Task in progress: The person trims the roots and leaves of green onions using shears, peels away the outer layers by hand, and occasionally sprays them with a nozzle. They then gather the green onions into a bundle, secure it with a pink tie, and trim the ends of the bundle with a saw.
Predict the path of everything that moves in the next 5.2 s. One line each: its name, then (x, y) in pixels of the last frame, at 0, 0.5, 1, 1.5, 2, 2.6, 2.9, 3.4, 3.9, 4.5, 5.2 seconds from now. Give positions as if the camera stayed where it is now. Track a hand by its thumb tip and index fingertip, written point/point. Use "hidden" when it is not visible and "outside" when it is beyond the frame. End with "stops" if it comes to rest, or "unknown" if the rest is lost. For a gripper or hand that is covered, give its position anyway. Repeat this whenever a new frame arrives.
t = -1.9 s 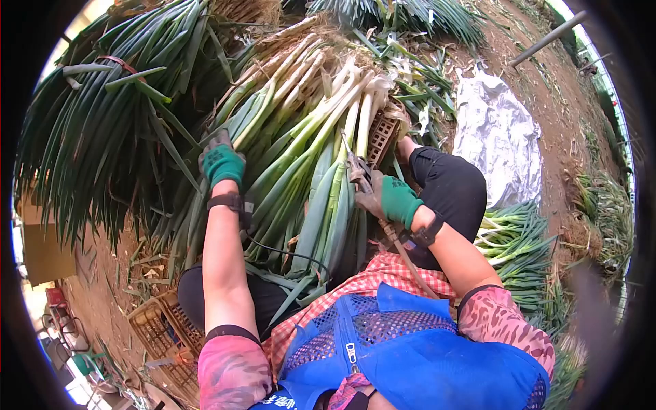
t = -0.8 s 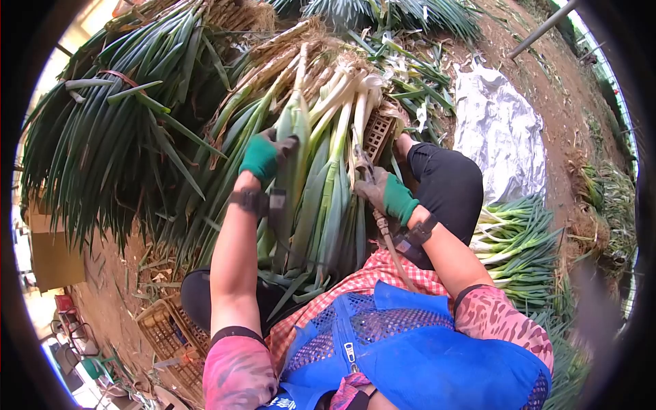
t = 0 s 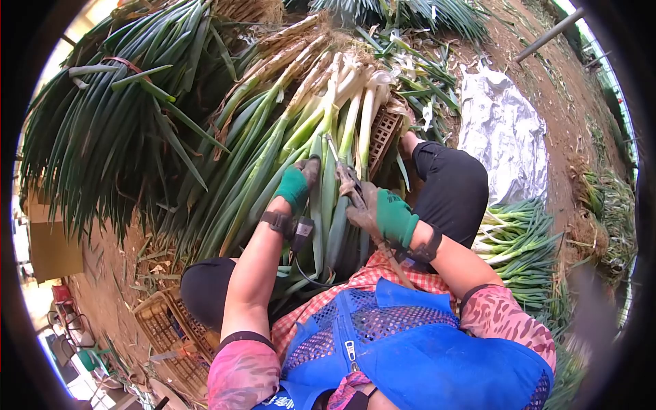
metal spray nozzle with hose: (347, 181) (345, 131) (344, 119) (346, 109) (375, 162) (374, 168) (348, 188) (351, 137) (341, 193) (348, 108) (349, 118)
green onion: (325, 131) (329, 133) (333, 136) (332, 132) (349, 134) (349, 131) (349, 131) hidden hidden hidden hidden
green onion: hidden hidden hidden hidden (282, 123) (301, 127) (317, 126) (322, 128) (320, 130) (323, 129) (340, 143)
left hand: (317, 159)/(315, 166) (316, 157)/(315, 165) (335, 173)/(328, 170) (339, 170)/(333, 162) (340, 173)/(322, 169) (294, 160)/(273, 145) (316, 159)/(292, 156) (318, 167)/(302, 166) (309, 178)/(317, 165) (315, 169)/(315, 166) (331, 184)/(329, 182)
right hand: (353, 211)/(365, 199) (344, 151)/(353, 146) (347, 143)/(359, 136) (346, 126)/(355, 121) (374, 185)/(386, 176) (373, 193)/(384, 186) (358, 221)/(360, 201) (347, 160)/(360, 157) (351, 223)/(361, 212) (342, 122)/(354, 124) (354, 139)/(368, 134)

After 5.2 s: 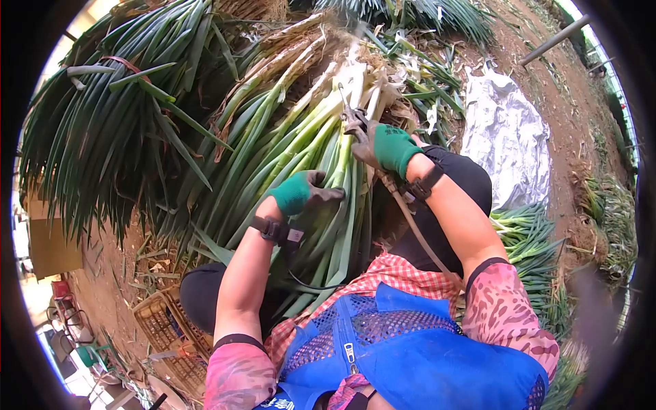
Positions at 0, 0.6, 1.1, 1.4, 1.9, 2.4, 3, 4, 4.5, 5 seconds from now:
metal spray nozzle with hose: (354, 122) (383, 151) (379, 167) (363, 191) (352, 189) (353, 169) (368, 136) (370, 137) (384, 171) (366, 195)
green onion: (343, 149) (351, 131) hidden hidden hidden hidden hidden hidden hidden hidden
green onion: (290, 121) (295, 117) (323, 74) (317, 119) (322, 129) (318, 130) (319, 137) (321, 120) (321, 120) hidden
green onion: hidden hidden hidden hidden hidden hidden hidden (284, 119) (282, 41) (309, 125)
left hand: (334, 191)/(331, 188) (285, 141)/(277, 129) (313, 99)/(301, 89) (304, 140)/(291, 134) (310, 138)/(300, 145) (304, 136)/(292, 144) (302, 139)/(294, 148) (279, 136)/(273, 126) (289, 63)/(274, 59) (307, 149)/(296, 144)
right hand: (359, 144)/(373, 140) (383, 177)/(393, 170) (369, 184)/(373, 185) (364, 224)/(370, 207) (351, 219)/(358, 203) (351, 189)/(365, 183) (365, 157)/(381, 152) (363, 163)/(376, 159) (373, 185)/(377, 190) (359, 219)/(362, 205)

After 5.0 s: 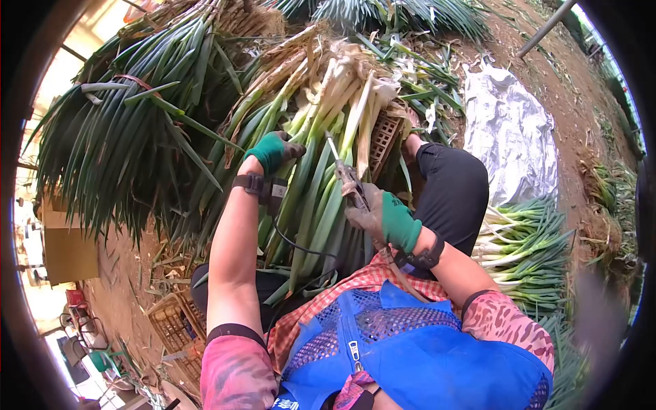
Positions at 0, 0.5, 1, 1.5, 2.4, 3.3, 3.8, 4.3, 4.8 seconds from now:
metal spray nozzle with hose: (347, 181) (326, 149) (319, 132) (327, 115) (377, 142) stops
bunch of green onions: hidden hidden hidden hidden (177, 146) (223, 134) (205, 142) (262, 169) (253, 152)
left hand: (303, 150)/(295, 147) (304, 154)/(295, 152) (304, 170)/(298, 171) (305, 169)/(298, 169) (190, 153)/(190, 150) (235, 144)/(234, 123) (235, 162)/(224, 139) (268, 202)/(261, 168) (273, 172)/(248, 156)
right hand: (352, 210)/(356, 198) (328, 180)/(337, 177) (320, 157)/(326, 155) (324, 135)/(334, 133) (305, 104)/(331, 107) (209, 100)/(222, 103) (185, 104)/(195, 101) (304, 20)/(310, 10) (296, 81)/(305, 46)

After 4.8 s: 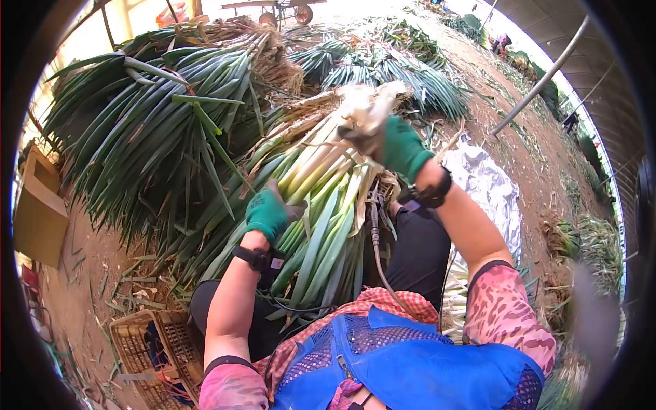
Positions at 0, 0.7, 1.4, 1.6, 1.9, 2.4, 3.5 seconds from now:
bunch of green onions: (295, 184) (290, 183) (294, 191) (282, 191) (287, 189) (295, 180) (369, 133)
peeled onion skins and leaves: (369, 113) (369, 114) (387, 90) (416, 86) (394, 112) (392, 100) hidden
left hand: (304, 206)/(280, 189) (299, 202)/(276, 185) (299, 211)/(277, 194) (289, 210)/(268, 195) (295, 207)/(272, 193) (300, 202)/(280, 185) (378, 156)/(359, 142)
right hand: (350, 138)/(360, 114) (365, 114)/(354, 103) (381, 95)/(382, 92) (441, 64)/(441, 62) (376, 128)/(381, 111) (395, 93)/(400, 91) (392, 132)/(380, 108)

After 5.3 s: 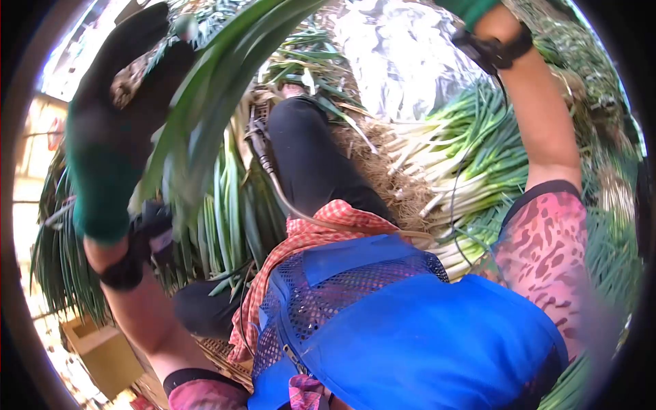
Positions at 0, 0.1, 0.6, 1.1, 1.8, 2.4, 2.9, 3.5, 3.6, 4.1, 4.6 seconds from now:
bunch of green onions: hidden (262, 18) (490, 204) (478, 210) hidden hidden hidden hidden hidden hidden hidden
bunch of green onions: hidden hidden hidden hidden (218, 171) (212, 153) (201, 148) (149, 172) (147, 173) (128, 202) (122, 220)

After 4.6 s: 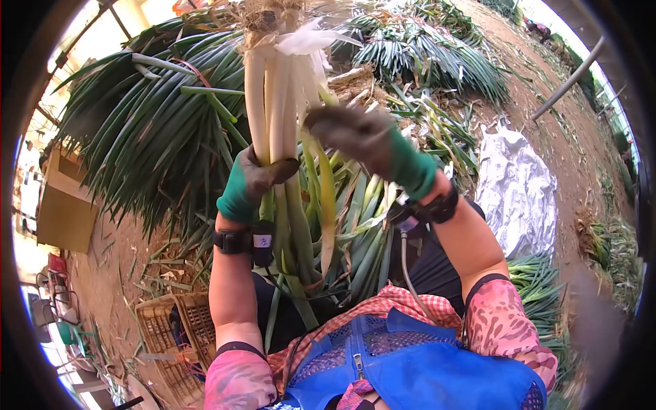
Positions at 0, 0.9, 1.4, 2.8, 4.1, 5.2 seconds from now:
bunch of green onions: (280, 169) (292, 179) (305, 177) (333, 200) (338, 188) (329, 192)
peeled onion skins and leaves: (323, 102) (368, 100) (354, 129) (468, 60) (392, 136) (447, 80)
left hand: (293, 162)/(290, 151) (305, 177)/(306, 158) (322, 174)/(316, 156) (345, 218)/(344, 199) (352, 198)/(344, 189) (341, 195)/(328, 185)
right hand: (324, 138)/(309, 115) (359, 101)/(354, 99) (339, 162)/(328, 153) (473, 54)/(470, 41) (390, 111)/(372, 82) (452, 32)/(460, 34)

